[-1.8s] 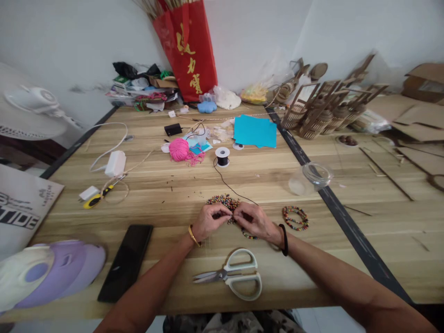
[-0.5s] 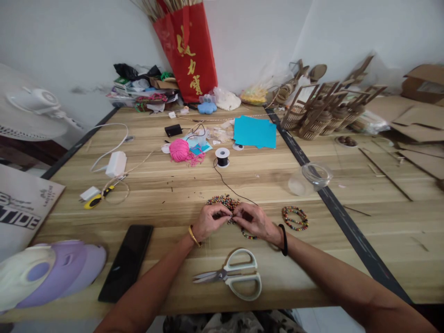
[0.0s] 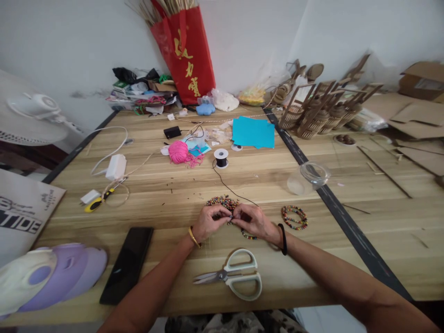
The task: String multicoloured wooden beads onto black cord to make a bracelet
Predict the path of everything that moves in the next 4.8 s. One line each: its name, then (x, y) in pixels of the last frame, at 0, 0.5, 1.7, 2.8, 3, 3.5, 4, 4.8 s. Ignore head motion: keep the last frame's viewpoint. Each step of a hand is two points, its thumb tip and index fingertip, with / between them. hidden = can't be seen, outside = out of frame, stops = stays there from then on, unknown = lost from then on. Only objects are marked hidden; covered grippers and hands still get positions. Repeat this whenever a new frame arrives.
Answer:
left hand: (231, 219)/(231, 218) (233, 219)/(230, 219) (232, 219)/(229, 220) (220, 215)/(221, 216) (218, 219)/(219, 220) (223, 224)/(223, 225) (223, 222)/(225, 223) (226, 221)/(227, 224)
right hand: (231, 221)/(235, 219) (231, 221)/(235, 220) (233, 221)/(234, 222) (235, 216)/(234, 219) (235, 216)/(234, 218) (234, 216)/(234, 218) (234, 216)/(233, 217) (236, 208)/(237, 210)

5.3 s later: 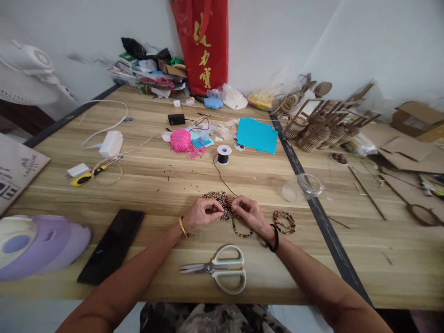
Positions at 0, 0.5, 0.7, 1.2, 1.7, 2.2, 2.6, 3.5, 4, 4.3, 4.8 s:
right hand: (232, 206)/(233, 209) (231, 209)/(231, 211) (229, 210)/(230, 214) (228, 213)/(230, 216) stops

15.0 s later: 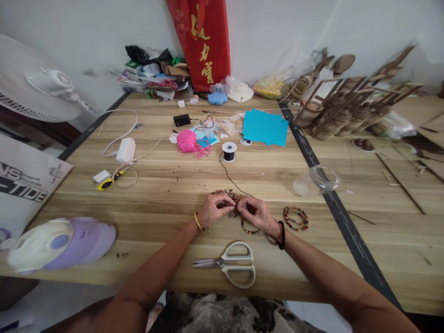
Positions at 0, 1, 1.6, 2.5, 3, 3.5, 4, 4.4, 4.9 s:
left hand: (235, 209)/(235, 207) (235, 208)/(235, 207) (235, 208)/(235, 207) (235, 208)/(235, 207) (235, 208)/(235, 207) (243, 234)/(240, 235) (242, 247)/(238, 247) (245, 249)/(241, 248) (236, 208)/(233, 207)

